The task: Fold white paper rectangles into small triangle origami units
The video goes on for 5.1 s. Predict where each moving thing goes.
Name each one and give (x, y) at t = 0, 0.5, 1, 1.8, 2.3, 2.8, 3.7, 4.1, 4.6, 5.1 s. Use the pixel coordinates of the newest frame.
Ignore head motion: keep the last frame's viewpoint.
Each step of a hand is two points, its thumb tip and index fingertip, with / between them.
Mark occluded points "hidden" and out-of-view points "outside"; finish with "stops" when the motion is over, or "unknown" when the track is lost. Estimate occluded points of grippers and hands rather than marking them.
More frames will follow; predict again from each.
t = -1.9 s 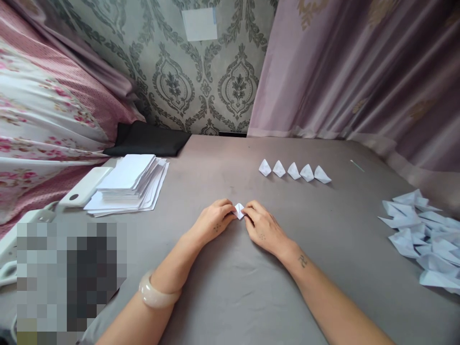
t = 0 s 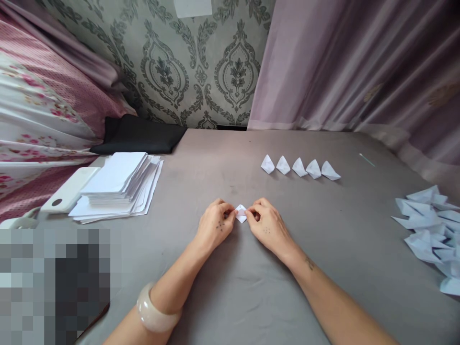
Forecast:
left hand: (235, 212)/(236, 217) (239, 216)/(240, 217) (238, 218)/(242, 220) (234, 212)/(234, 215) (234, 211)/(232, 215) (234, 210)/(234, 211) (242, 212)/(236, 220) (241, 210)/(235, 219) (236, 209)/(232, 216) (247, 218)/(243, 210)
right hand: (247, 211)/(246, 216) (249, 215)/(246, 220) (247, 220)/(245, 219) (247, 211)/(247, 217) (246, 210)/(248, 216) (246, 208)/(248, 207) (250, 207)/(245, 218) (240, 221)/(246, 229) (236, 223)/(238, 223) (246, 212)/(244, 209)

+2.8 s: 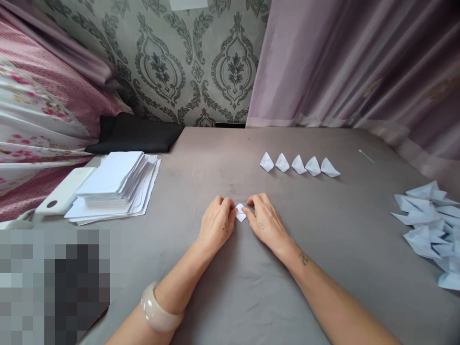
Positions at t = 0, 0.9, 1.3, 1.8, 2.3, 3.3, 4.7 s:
small folded white origami unit: (241, 212) (240, 220) (238, 219) (233, 219) (240, 210) stops
left hand: (233, 209)/(234, 210) (241, 211)/(235, 219) (240, 210)/(234, 218) (235, 208)/(231, 215) (247, 217)/(242, 209) (235, 214)/(236, 216) (235, 211)/(234, 216)
right hand: (246, 207)/(247, 206) (249, 207)/(244, 217) (239, 220)/(246, 228) (235, 222)/(237, 222) (245, 211)/(243, 208) (252, 213)/(246, 215) (247, 209)/(249, 214)

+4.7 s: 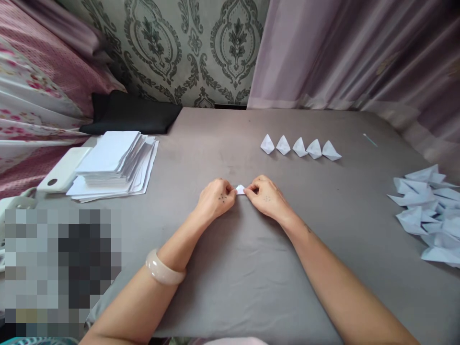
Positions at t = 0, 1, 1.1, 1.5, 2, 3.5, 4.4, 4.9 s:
left hand: (235, 191)/(233, 196) (238, 192)/(237, 192) (243, 192)/(240, 189) (242, 194)/(234, 198) (245, 196)/(242, 198) (241, 198)/(243, 197) (238, 198)/(239, 200) (228, 200)/(237, 193)
right hand: (246, 189)/(248, 194) (246, 192)/(245, 191) (246, 192)/(246, 191) (248, 182)/(245, 196) (244, 188)/(250, 200) (252, 199)/(241, 190) (247, 197)/(243, 200) (259, 197)/(254, 197)

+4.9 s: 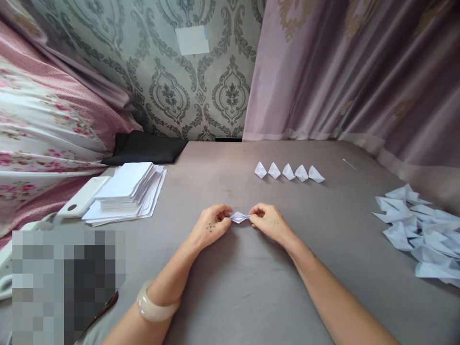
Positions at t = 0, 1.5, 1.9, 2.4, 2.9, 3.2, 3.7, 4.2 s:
left hand: (226, 219)/(234, 214) (235, 216)/(237, 207) (235, 213)/(239, 213) (238, 211)/(239, 215) (235, 211)/(237, 211) (233, 210)/(235, 211) (235, 211)/(237, 211) (237, 209)/(235, 205)
right hand: (253, 217)/(250, 217) (240, 216)/(239, 212) (240, 213)/(237, 216) (238, 214)/(234, 217) (238, 211)/(235, 215) (237, 213)/(233, 213) (238, 214)/(235, 210) (242, 211)/(238, 215)

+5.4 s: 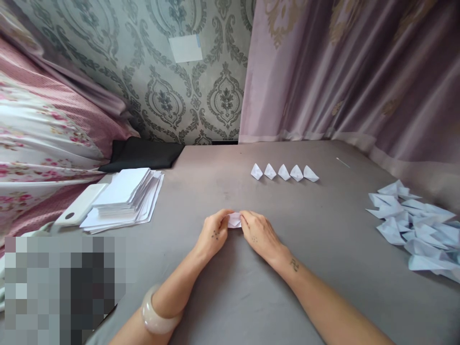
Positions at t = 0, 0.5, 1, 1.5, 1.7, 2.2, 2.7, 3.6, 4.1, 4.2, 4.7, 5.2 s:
small folded white origami unit: (234, 220) (233, 220) (233, 214) (231, 220) (231, 220) (226, 213) (225, 211) (243, 171) stops
left hand: (229, 218)/(237, 214) (225, 224)/(237, 217) (232, 217)/(233, 209) (233, 217)/(236, 213) (232, 215)/(234, 214) (226, 211)/(228, 206) (225, 218)/(226, 207) (217, 209)/(215, 202) (216, 212)/(217, 201) (215, 212)/(216, 202) (217, 211)/(218, 203) (225, 213)/(224, 208)
right hand: (244, 217)/(239, 220) (245, 219)/(240, 226) (236, 222)/(234, 223) (231, 222)/(236, 228) (231, 220)/(234, 227) (236, 210)/(237, 214) (228, 224)/(223, 225) (245, 179)/(241, 180) (246, 177)/(243, 178) (245, 178)/(243, 176) (238, 223)/(233, 216) (239, 230)/(233, 226)

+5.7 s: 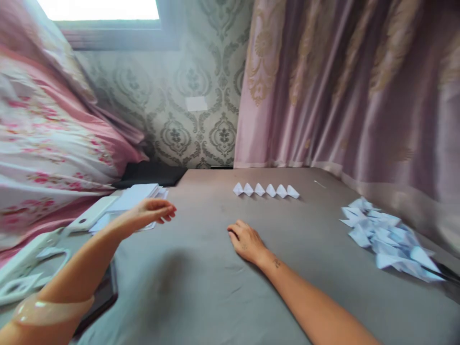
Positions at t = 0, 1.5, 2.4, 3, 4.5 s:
white rectangular paper sheet: (133, 196) hidden (179, 179) (221, 224) (225, 220)
right hand: (231, 233)/(227, 231) (228, 229)/(225, 230) (233, 225)/(229, 219) (241, 232)/(228, 229) (235, 221)/(237, 229)

